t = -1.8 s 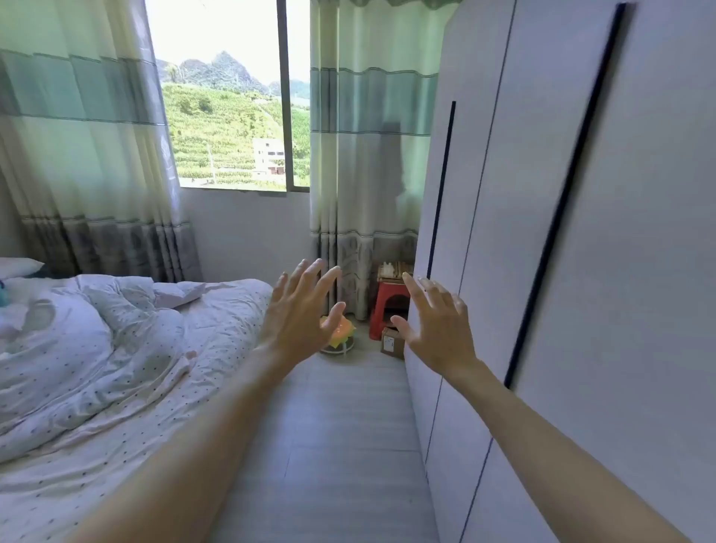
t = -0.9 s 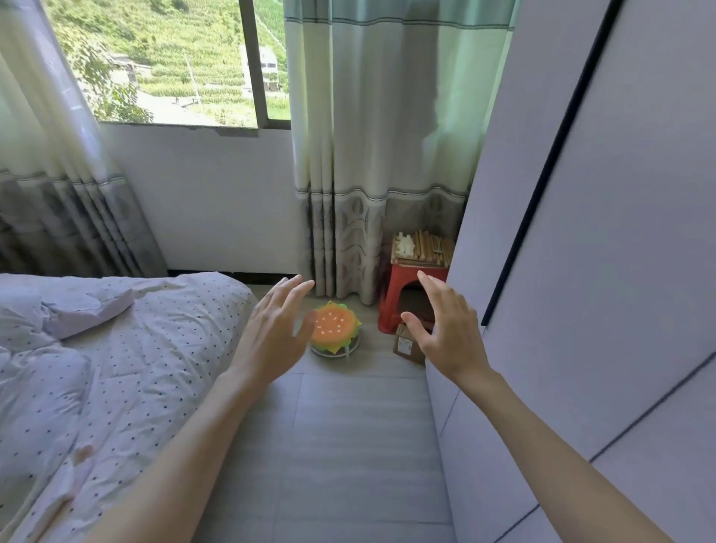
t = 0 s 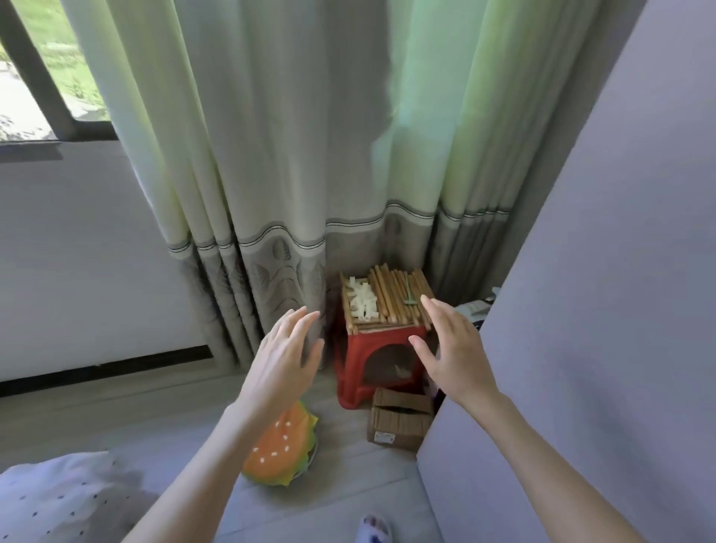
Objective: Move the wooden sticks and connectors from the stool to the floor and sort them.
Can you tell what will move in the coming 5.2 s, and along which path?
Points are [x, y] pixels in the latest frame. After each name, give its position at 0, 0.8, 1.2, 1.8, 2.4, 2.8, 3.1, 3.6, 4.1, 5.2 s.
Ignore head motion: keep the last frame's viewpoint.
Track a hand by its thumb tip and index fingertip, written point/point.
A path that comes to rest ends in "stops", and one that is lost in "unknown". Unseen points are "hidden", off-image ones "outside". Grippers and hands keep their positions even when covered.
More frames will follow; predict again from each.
stack of slatted wooden panels: [384, 307] [384, 307] [388, 307] [387, 315] [373, 313] [359, 326] [353, 337] [342, 384] [360, 534] outside
small teal mallet: [408, 291] [408, 291] [408, 291] [408, 291] [401, 288] [392, 306] [391, 321] [372, 383] outside outside
bundle of wooden sticks: [397, 294] [397, 294] [397, 294] [398, 296] [390, 293] [379, 312] [376, 327] [358, 384] outside outside
bunch of white plastic connectors: [361, 299] [361, 299] [361, 299] [359, 308] [342, 300] [322, 308] [314, 317] [305, 346] [350, 446] outside
left hand: [318, 340]/[313, 310] [365, 267]/[363, 262] [347, 292]/[346, 300] [344, 292]/[351, 296] [324, 284]/[332, 283] [309, 286]/[313, 287] [299, 292]/[297, 293] [302, 315]/[294, 312] [375, 406]/[366, 416] outside
right hand: [411, 336]/[424, 298] [406, 261]/[412, 253] [428, 276]/[428, 284] [433, 288]/[425, 301] [438, 296]/[419, 300] [437, 319]/[416, 331] [436, 335]/[419, 346] [430, 418]/[405, 425] outside outside

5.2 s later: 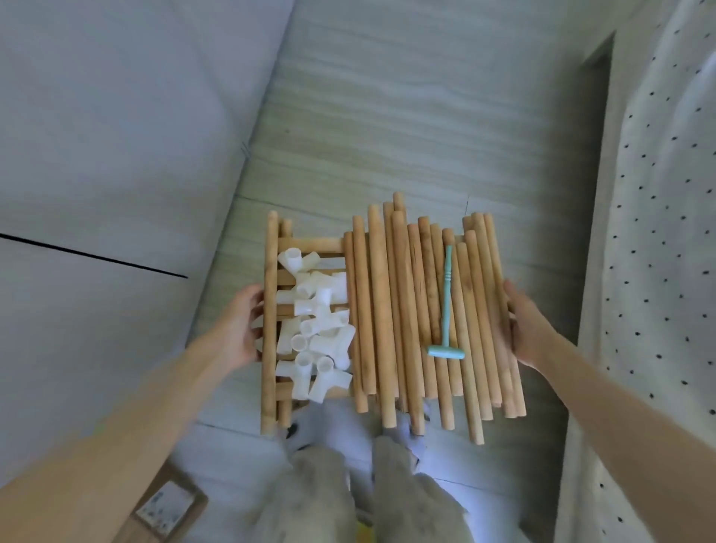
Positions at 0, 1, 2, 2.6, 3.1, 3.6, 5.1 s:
small teal mallet: [446, 308] [431, 312] [424, 299] [269, 309] [230, 282] stops
bunch of white plastic connectors: [315, 325] [357, 311] [362, 308] [362, 308] [362, 308] [362, 308] [359, 293]
left hand: [267, 289]/[287, 297] [344, 285]/[349, 294] [336, 302]/[331, 290] [267, 300]/[267, 296] [233, 286]/[229, 268] [347, 293]/[346, 267] [276, 294]/[272, 288]
right hand: [501, 281]/[487, 300] [465, 298]/[459, 304] [419, 309]/[420, 310] [342, 300]/[344, 288] [345, 286]/[346, 269] [361, 328]/[371, 287] [352, 297]/[350, 288]

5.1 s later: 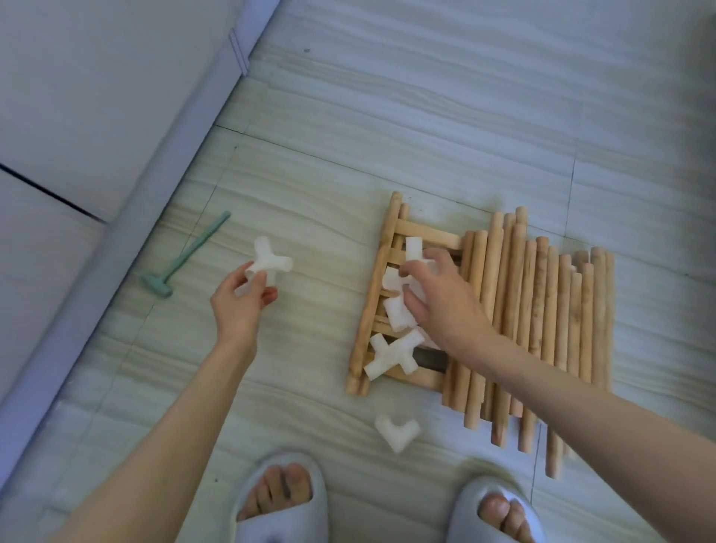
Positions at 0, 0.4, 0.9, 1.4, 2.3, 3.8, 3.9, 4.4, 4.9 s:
bunch of white plastic connectors: [407, 286] [272, 279] [228, 254] stops
white plastic connector: [397, 433] [397, 433] [397, 433] [369, 465] [199, 356] hidden hidden hidden hidden
white plastic connector: [267, 261] [208, 259] [206, 216] stops
white plastic connector: [393, 354] [393, 354] [393, 354] [387, 353] [294, 305] hidden hidden hidden hidden
pair of white plastic connectors: hidden hidden hidden hidden [394, 296] [409, 284] [408, 282] [368, 287] [320, 300]
pair of white plastic connectors: hidden [441, 297] [441, 297] [441, 297] [441, 297] [436, 312] [435, 310] [432, 318] [434, 318]
left hand: [259, 273]/[255, 265] [201, 270]/[204, 263] [267, 299]/[273, 283] [372, 484]/[387, 431] [207, 341]/[194, 331] [404, 304]/[413, 288] [408, 302]/[414, 290] [370, 286]/[362, 285] [327, 291]/[320, 277]
right hand: [403, 285]/[398, 269] [256, 260]/[261, 258] [350, 296]/[345, 277] [394, 371]/[381, 319] [283, 317]/[279, 295] [422, 318]/[433, 272] [429, 324]/[431, 272] [431, 320]/[420, 296] [435, 316]/[426, 299]

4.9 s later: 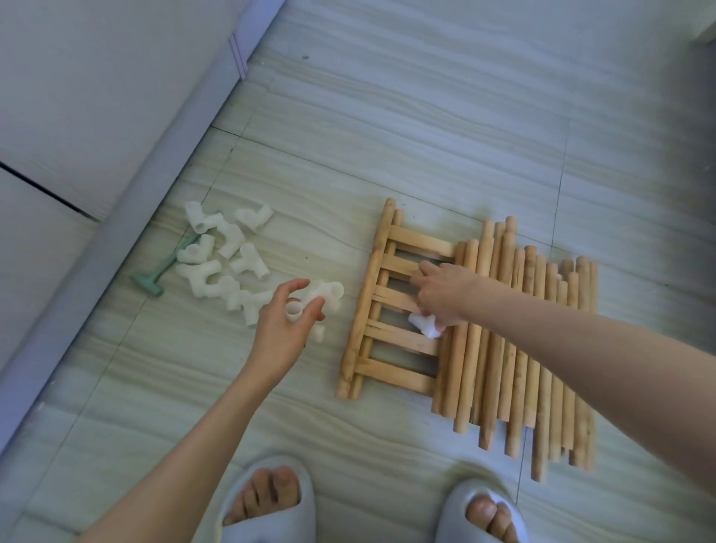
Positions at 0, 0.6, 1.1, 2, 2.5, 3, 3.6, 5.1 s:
bundle of wooden sticks: [506, 341] [506, 341] [506, 341] [506, 341] [515, 342] [503, 341] [498, 337] [221, 217]
bunch of white plastic connectors: [224, 257] [224, 257] [231, 259] [225, 239] stops
pair of white plastic connectors: [313, 302] [257, 313] hidden hidden hidden hidden hidden hidden
pair of white plastic connectors: [425, 322] [311, 289] hidden hidden hidden hidden hidden hidden
left hand: [320, 294]/[313, 279] [256, 303]/[253, 292] [189, 273]/[217, 268] [224, 280]/[230, 273] [407, 326]/[391, 289] [443, 330]/[431, 298] [446, 327]/[422, 293] [243, 274]/[248, 256]
right hand: [426, 321]/[417, 304] [305, 278]/[316, 286] [252, 260]/[248, 255] [335, 275]/[332, 278] [553, 338]/[572, 319] [542, 354]/[565, 334] [537, 343]/[572, 337] [253, 264]/[265, 232]

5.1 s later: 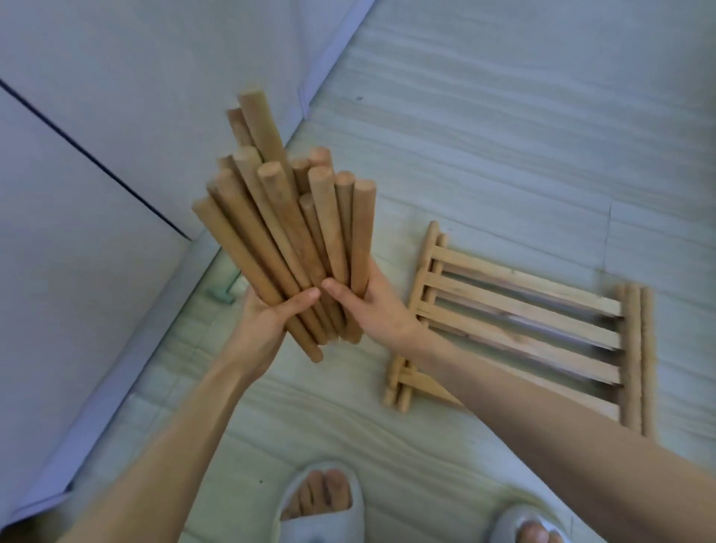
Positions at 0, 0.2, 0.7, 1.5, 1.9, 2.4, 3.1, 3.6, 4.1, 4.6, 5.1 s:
bundle of wooden sticks: [302, 241] [303, 273] [327, 289] [337, 289] [295, 297] [237, 392] [240, 400] [249, 398] [259, 396] [253, 398] [239, 395]
left hand: [316, 289]/[317, 274] [321, 316]/[321, 295] [339, 318]/[336, 281] [339, 328]/[334, 290] [300, 317]/[298, 267] [247, 378]/[249, 355] [228, 379]/[207, 348] [282, 310]/[249, 297] [306, 316]/[267, 293] [298, 308]/[274, 294] [291, 307]/[275, 305]
right hand: [324, 281]/[332, 254] [320, 301]/[328, 270] [324, 319]/[332, 277] [326, 332]/[334, 293] [290, 307]/[293, 292] [239, 364]/[245, 367] [268, 388]/[272, 385] [295, 374]/[315, 365] [292, 375]/[309, 359] [287, 376]/[301, 361] [282, 376]/[293, 363]

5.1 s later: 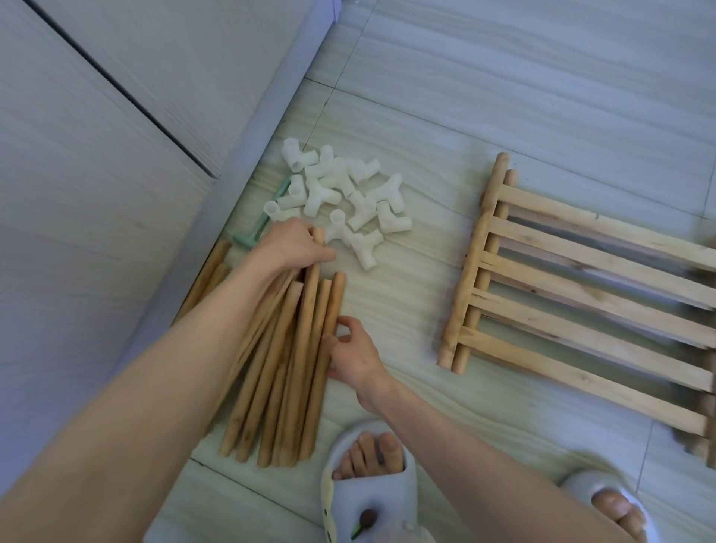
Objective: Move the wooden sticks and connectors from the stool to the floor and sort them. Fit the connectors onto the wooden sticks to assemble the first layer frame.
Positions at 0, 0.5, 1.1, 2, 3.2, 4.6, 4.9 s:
bundle of wooden sticks: [282, 353] [256, 325] [267, 293] [356, 248] [272, 368] [259, 354] [259, 354]
left hand: [331, 255]/[314, 254] [316, 208]/[298, 205] [353, 125]/[327, 114] [393, 104]/[391, 99] [255, 372]/[229, 334] [421, 359]/[431, 312] [477, 347]/[500, 303]
right hand: [324, 331]/[334, 317] [312, 320]/[302, 321] [264, 263]/[271, 255] [319, 258]/[331, 245] [294, 378]/[304, 369] [509, 385]/[533, 314] [537, 360]/[552, 306]

